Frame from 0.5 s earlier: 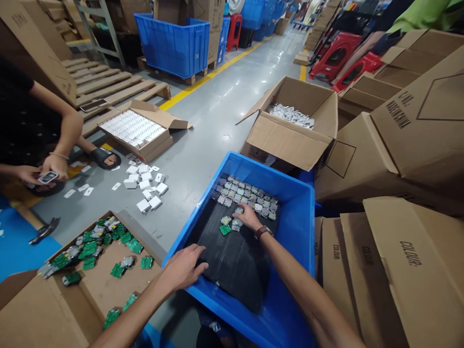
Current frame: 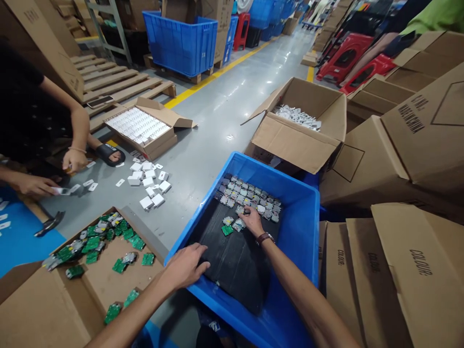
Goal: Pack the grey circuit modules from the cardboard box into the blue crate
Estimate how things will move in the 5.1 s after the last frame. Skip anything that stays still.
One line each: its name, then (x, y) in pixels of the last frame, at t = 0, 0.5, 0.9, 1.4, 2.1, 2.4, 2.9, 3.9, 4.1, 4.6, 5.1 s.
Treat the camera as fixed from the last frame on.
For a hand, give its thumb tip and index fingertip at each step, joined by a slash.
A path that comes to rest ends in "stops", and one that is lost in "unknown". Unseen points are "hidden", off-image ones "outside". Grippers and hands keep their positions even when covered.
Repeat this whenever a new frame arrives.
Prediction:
grey circuit module: (228, 220) (228, 220) (228, 220) (228, 220) (228, 220) (228, 220) (255, 224) hidden hidden hidden hidden
grey circuit module: (237, 226) (237, 226) (237, 226) (237, 226) (257, 217) hidden hidden hidden hidden hidden hidden
right hand: (239, 212)/(243, 207) (235, 215)/(240, 211) (245, 216)/(249, 212) (243, 215)/(245, 210) (253, 217)/(253, 210) (239, 219)/(241, 213) (250, 225)/(254, 216) (279, 213)/(250, 198) (288, 219)/(252, 195) (284, 224)/(255, 195) (225, 233)/(228, 220)

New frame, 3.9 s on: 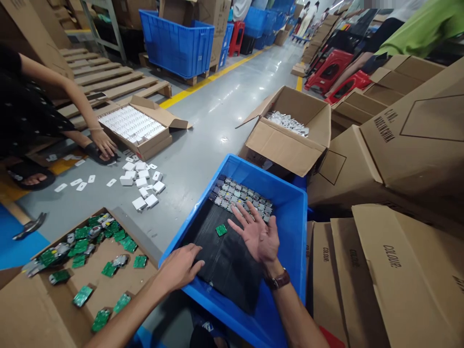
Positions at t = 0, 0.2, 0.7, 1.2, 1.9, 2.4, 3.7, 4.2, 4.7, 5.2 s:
green-backed circuit module: (221, 230) (221, 230) (221, 230) (221, 229) (246, 233) (257, 225) hidden hidden hidden hidden
handful of circuit modules: hidden hidden hidden hidden hidden hidden hidden (74, 296) (124, 258) (118, 301)
left hand: (202, 259)/(203, 249) (202, 258)/(203, 250) (202, 259)/(203, 249) (202, 259)/(203, 249) (202, 259)/(202, 249) (202, 259)/(202, 250) (167, 244)/(172, 233) (94, 298)/(87, 279) (132, 264)/(126, 245) (121, 316)/(120, 289)
right hand: (272, 213)/(245, 199) (281, 218)/(246, 196) (277, 223)/(251, 195) (219, 233)/(222, 220) (243, 237)/(248, 230) (257, 230)/(259, 220) unknown

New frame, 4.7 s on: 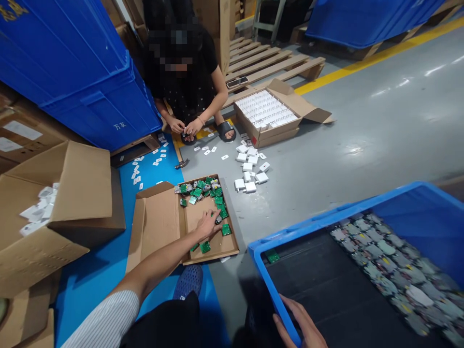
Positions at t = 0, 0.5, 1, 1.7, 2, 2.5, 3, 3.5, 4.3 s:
handful of circuit modules: (216, 218) (205, 244) (214, 240) (223, 233) (224, 239) (226, 240) (222, 239) (324, 286) (352, 306)
left hand: (220, 227)/(220, 210) (204, 255)/(208, 237) (218, 247)/(214, 228) (226, 239)/(225, 226) (229, 244)/(227, 233) (229, 246)/(228, 227) (227, 240)/(226, 228) (318, 317)/(345, 284) (302, 294)/(308, 281)

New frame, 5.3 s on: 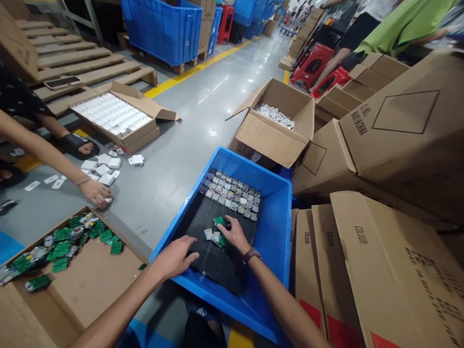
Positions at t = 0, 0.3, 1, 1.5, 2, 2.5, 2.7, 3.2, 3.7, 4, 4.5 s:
green-backed circuit module: (219, 221) (206, 209) (200, 198) stops
grey circuit module: (208, 234) (208, 234) (208, 234) (209, 228) (207, 206) (206, 201) stops
right hand: (223, 223)/(226, 214) (205, 207)/(204, 204) (201, 201)/(202, 193) (210, 232)/(209, 222) (207, 208)/(210, 200) (215, 213)/(214, 202) (214, 211)/(212, 201) (211, 209)/(209, 201) (210, 212)/(211, 202) (218, 244)/(216, 231) (219, 212)/(220, 208)

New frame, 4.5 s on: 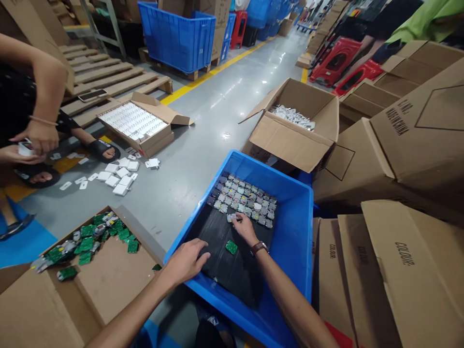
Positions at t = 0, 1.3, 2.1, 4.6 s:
green-backed circuit module: (231, 247) (241, 226) hidden hidden
left hand: (208, 252)/(209, 246) (208, 252)/(210, 246) (209, 248)/(213, 244) (113, 291)/(115, 276)
right hand: (232, 217)/(233, 213) (239, 226)/(244, 221) (224, 225)/(226, 219) (187, 288)/(185, 268)

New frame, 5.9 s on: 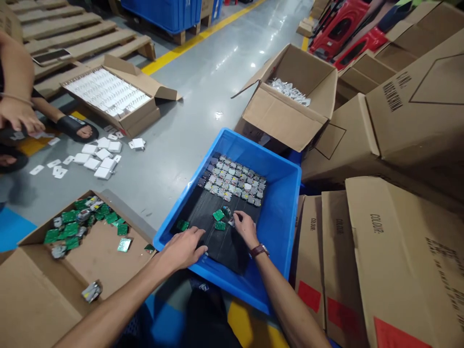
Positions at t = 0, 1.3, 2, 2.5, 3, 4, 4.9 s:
green-backed circuit module: (218, 215) (218, 215) (218, 215) (222, 214) (243, 218) (241, 205) hidden
green-backed circuit module: (220, 225) (220, 225) (220, 225) (220, 225) (220, 225) (220, 225) (239, 226)
right hand: (234, 214)/(232, 211) (232, 210)/(237, 201) (240, 205)/(244, 201) (221, 215)/(221, 209) (241, 219)/(244, 212) (237, 213)/(240, 205) (245, 229)/(243, 223)

